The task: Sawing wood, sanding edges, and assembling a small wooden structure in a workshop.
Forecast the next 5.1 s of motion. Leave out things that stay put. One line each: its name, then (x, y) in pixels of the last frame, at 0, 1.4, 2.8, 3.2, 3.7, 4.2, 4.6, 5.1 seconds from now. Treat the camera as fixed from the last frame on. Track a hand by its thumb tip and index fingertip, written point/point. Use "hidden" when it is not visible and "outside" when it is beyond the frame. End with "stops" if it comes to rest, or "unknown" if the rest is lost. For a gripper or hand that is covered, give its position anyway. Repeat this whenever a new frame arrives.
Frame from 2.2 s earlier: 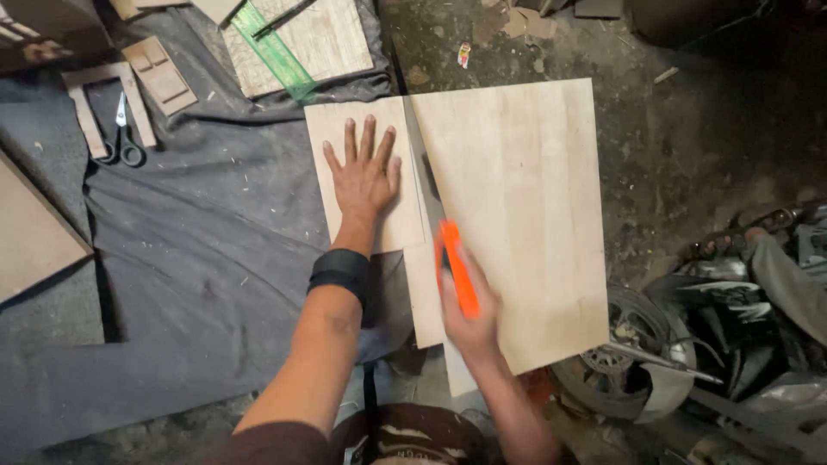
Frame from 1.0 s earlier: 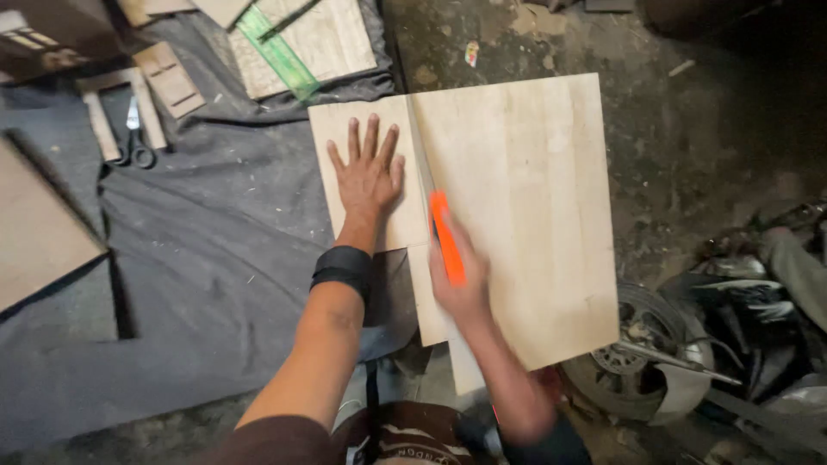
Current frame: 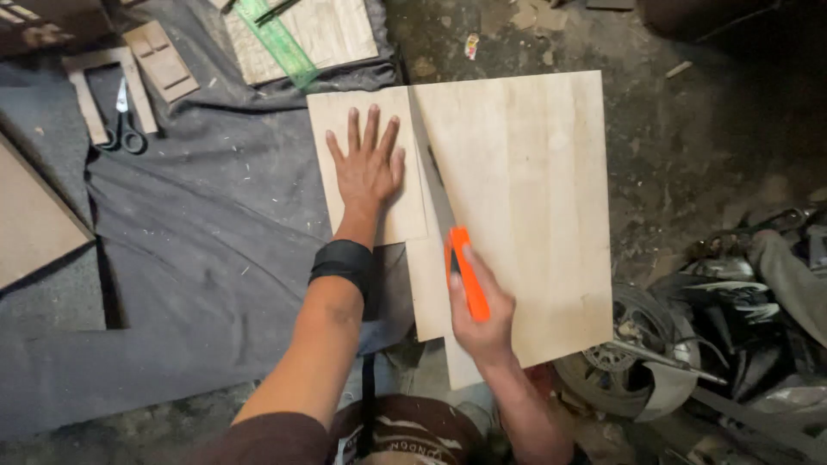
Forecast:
hand saw with orange handle: (455, 230) (436, 185) (457, 249) (457, 246) (438, 205) (447, 203) (450, 209) (460, 261)
left hand: (398, 157)/(393, 125) (406, 158)/(400, 123) (402, 150)/(393, 111) (400, 149)/(391, 111) (405, 175)/(399, 142) (405, 170)/(399, 136) (402, 165)/(397, 130) (406, 160)/(401, 124)
right hand: (450, 274)/(457, 244) (439, 236)/(447, 210) (458, 286)/(463, 253) (458, 282)/(465, 254) (433, 237)/(443, 210) (445, 252)/(452, 226) (447, 256)/(455, 228) (462, 296)/(468, 265)

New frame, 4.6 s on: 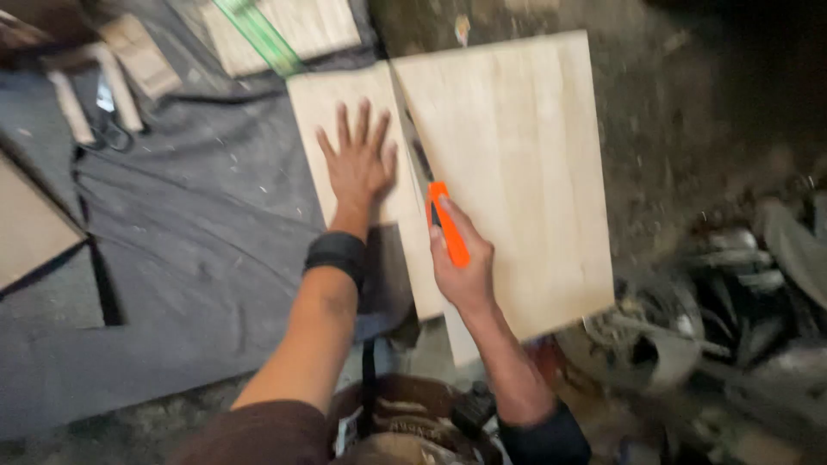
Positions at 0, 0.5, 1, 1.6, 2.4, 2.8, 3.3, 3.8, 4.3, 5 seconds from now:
hand saw with orange handle: (434, 189) (445, 239) (440, 197) (440, 215) (422, 200) (449, 231) (441, 225) (440, 217) (456, 269) (447, 246)
left hand: (388, 148)/(381, 113) (392, 143)/(385, 106) (391, 140)/(384, 103) (395, 145)/(387, 108) (397, 151)/(389, 115) (399, 164)/(390, 128) stops
right hand: (434, 236)/(440, 207) (449, 275)/(454, 243) (443, 239)/(447, 213) (446, 262)/(450, 233) (424, 240)/(429, 207) (454, 286)/(457, 252) (441, 262)/(447, 235) (436, 263)/(443, 232) (455, 318)/(461, 283) (450, 300)/(455, 267)

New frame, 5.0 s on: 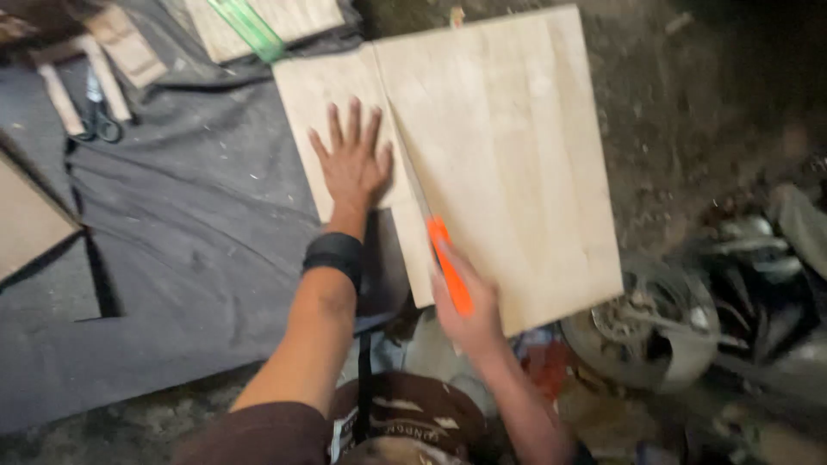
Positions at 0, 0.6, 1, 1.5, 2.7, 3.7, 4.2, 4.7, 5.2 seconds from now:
hand saw with orange handle: (433, 221) (450, 242) (455, 258) (447, 248) (436, 227) (453, 255) (465, 263) (460, 256) (458, 245)
left hand: (390, 145)/(380, 108) (392, 140)/(381, 102) (389, 142)/(378, 104) (390, 141)/(378, 103) (394, 148)/(379, 108) (399, 165)/(383, 134) (398, 172)/(383, 141) (399, 162)/(381, 129) (400, 152)/(381, 119)
right hand: (438, 276)/(442, 242) (453, 279)/(455, 250) (460, 305)/(465, 271) (453, 297)/(456, 263) (439, 277)/(442, 246) (463, 303)/(462, 270) (477, 316)/(480, 279) (470, 297)/(469, 263) (467, 286)/(465, 259)

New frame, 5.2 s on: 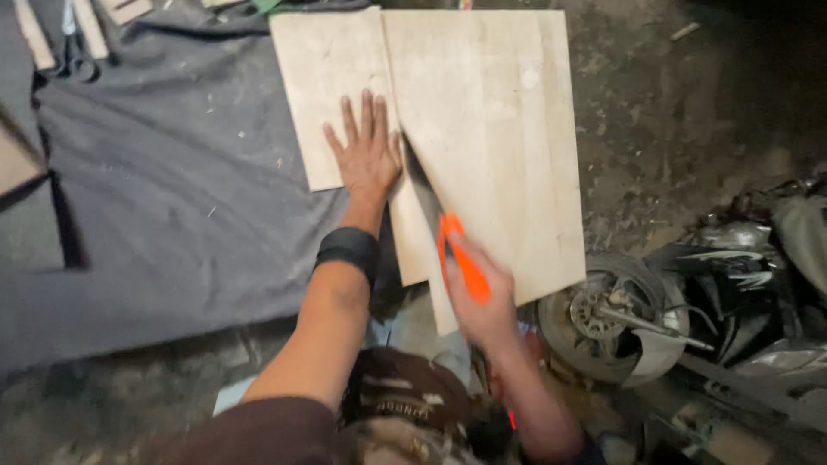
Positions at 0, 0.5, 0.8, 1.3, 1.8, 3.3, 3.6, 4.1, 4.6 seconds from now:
hand saw with orange handle: (447, 220) (443, 196) (453, 191) (479, 156) (472, 165) (506, 210) (472, 214) (583, 177) outside
small rectangular plywood piece: (341, 98) (341, 98) (341, 98) (341, 98) (341, 98) (341, 98) (341, 98) (341, 98) (344, 69)
large notched plywood sheet: (486, 155) (486, 155) (486, 155) (486, 155) (486, 155) (462, 179) (457, 187) (535, 164) outside
left hand: (395, 122)/(378, 85) (395, 122)/(377, 84) (395, 120)/(376, 80) (399, 125)/(382, 88) (398, 124)/(380, 87) (394, 128)/(374, 91) (393, 126)/(374, 89) (404, 130)/(367, 90) (369, 133)/(341, 91)
right hand: (452, 262)/(453, 234) (450, 239)/(451, 206) (463, 176)/(464, 161) (513, 152)/(497, 141) (479, 114)/(470, 125) (441, 260)/(472, 233) (428, 265)/(435, 245) (544, 216)/(543, 200) (706, 55)/(709, 30)

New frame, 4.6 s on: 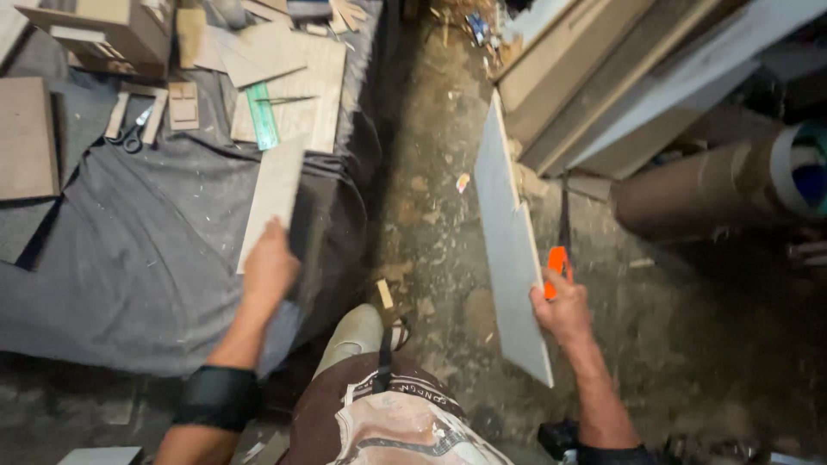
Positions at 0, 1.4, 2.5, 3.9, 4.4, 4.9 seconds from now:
hand saw with orange handle: (561, 252) outside outside stops
small rectangular plywood piece: (271, 207) (235, 18) (244, 153) (224, 137) (266, 146) (235, 226)
large notched plywood sheet: (510, 239) outside outside stops
folded blue-backed sandpaper: hidden (315, 16) (315, 16) (315, 16) (318, 13) (244, 140)
left hand: (281, 252)/(273, 218) (268, 102)/(252, 102) (199, 184)/(213, 178) (230, 165)/(220, 170) (261, 164)/(249, 167) (239, 227)/(210, 224)
right hand: (534, 287)/(540, 271) outside (261, 118)/(259, 111) (292, 111)/(282, 104) (325, 21)/(324, 11) (253, 143)/(240, 136)

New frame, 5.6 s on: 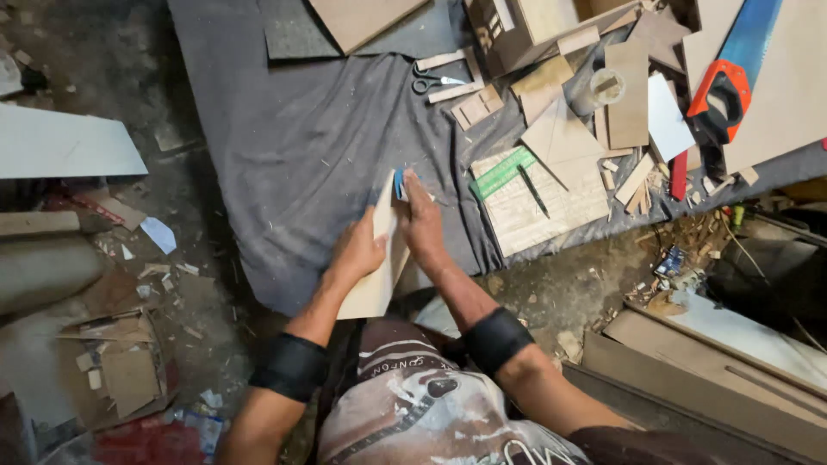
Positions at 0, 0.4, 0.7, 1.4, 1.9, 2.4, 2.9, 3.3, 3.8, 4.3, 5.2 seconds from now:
small rectangular plywood piece: (373, 248) (379, 253) (379, 247) (378, 251) (381, 248) (387, 253) (393, 253) (401, 226) (401, 215) (404, 219) (362, 205)
folded blue-backed sandpaper: (401, 186) (393, 189) (402, 187) (410, 184) (420, 190) (403, 194) (380, 168) (435, 188) (435, 192) (472, 170) (541, 189)
left hand: (386, 240)/(370, 209) (384, 242)/(369, 210) (382, 231)/(368, 208) (383, 238)/(361, 208) (384, 241)/(365, 213) (383, 241)/(372, 219) (391, 238)/(379, 213) (381, 243)/(388, 210) (383, 233)/(388, 206) (386, 238)/(390, 210) (377, 173)/(355, 174)
right hand: (401, 201)/(408, 174) (404, 207)/(398, 178) (407, 206)/(407, 184) (415, 200)/(409, 200) (421, 199)/(421, 193) (408, 210)/(408, 194) (395, 194)/(389, 166) (450, 199)/(439, 177) (443, 195)/(433, 181) (470, 187)/(464, 187) (593, 197)/(609, 184)

